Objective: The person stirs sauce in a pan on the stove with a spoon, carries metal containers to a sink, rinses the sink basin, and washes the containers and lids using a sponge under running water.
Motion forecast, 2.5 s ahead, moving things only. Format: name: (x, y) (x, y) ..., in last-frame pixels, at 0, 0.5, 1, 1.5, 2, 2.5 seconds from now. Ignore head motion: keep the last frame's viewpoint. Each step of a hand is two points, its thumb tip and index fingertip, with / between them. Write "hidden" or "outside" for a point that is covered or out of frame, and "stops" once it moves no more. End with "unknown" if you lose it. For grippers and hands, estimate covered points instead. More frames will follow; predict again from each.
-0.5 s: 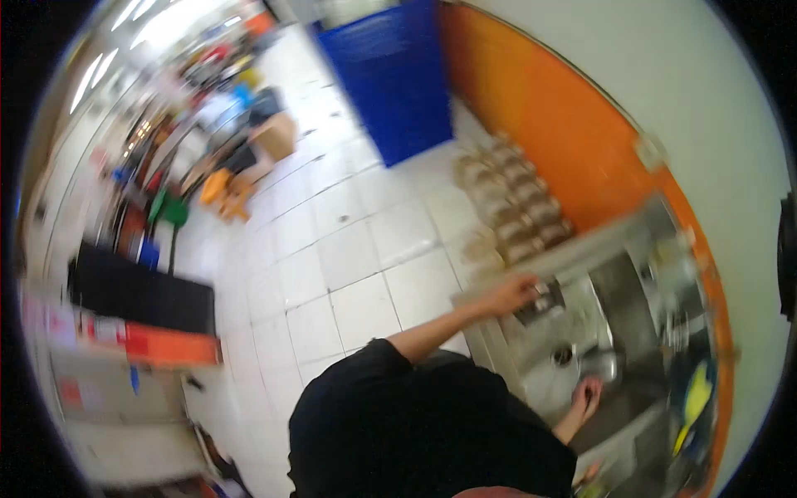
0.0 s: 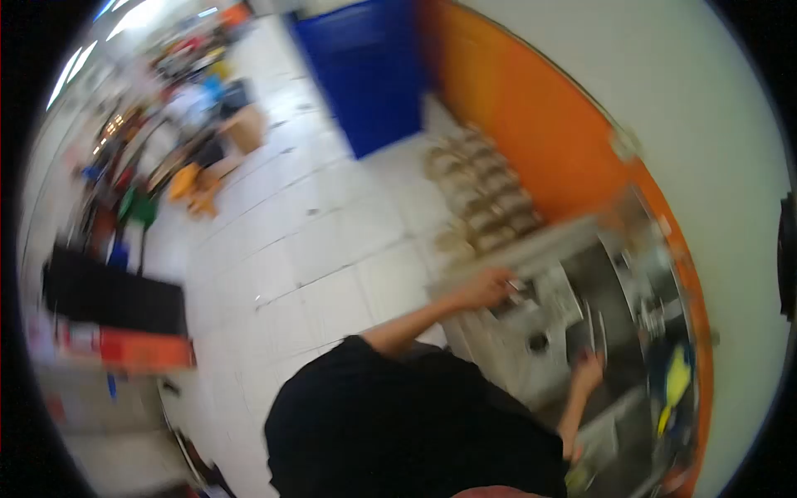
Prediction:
rectangular steel container: (585, 339) (591, 345) (594, 346) (611, 366) (586, 368) (583, 383)
flat steel lid: (514, 296) (528, 317) (537, 325) (560, 345) (552, 337) (542, 353)
left hand: (515, 291)/(515, 285) (514, 297)/(512, 298) (572, 338)/(581, 331) (586, 349)/(594, 348) (584, 354)/(584, 348) (589, 355)/(577, 350)
right hand: (584, 356)/(588, 350) (570, 372)/(572, 362) (573, 384)/(575, 376) (595, 400)/(597, 395) (645, 363)/(643, 354) (630, 328)/(631, 325)

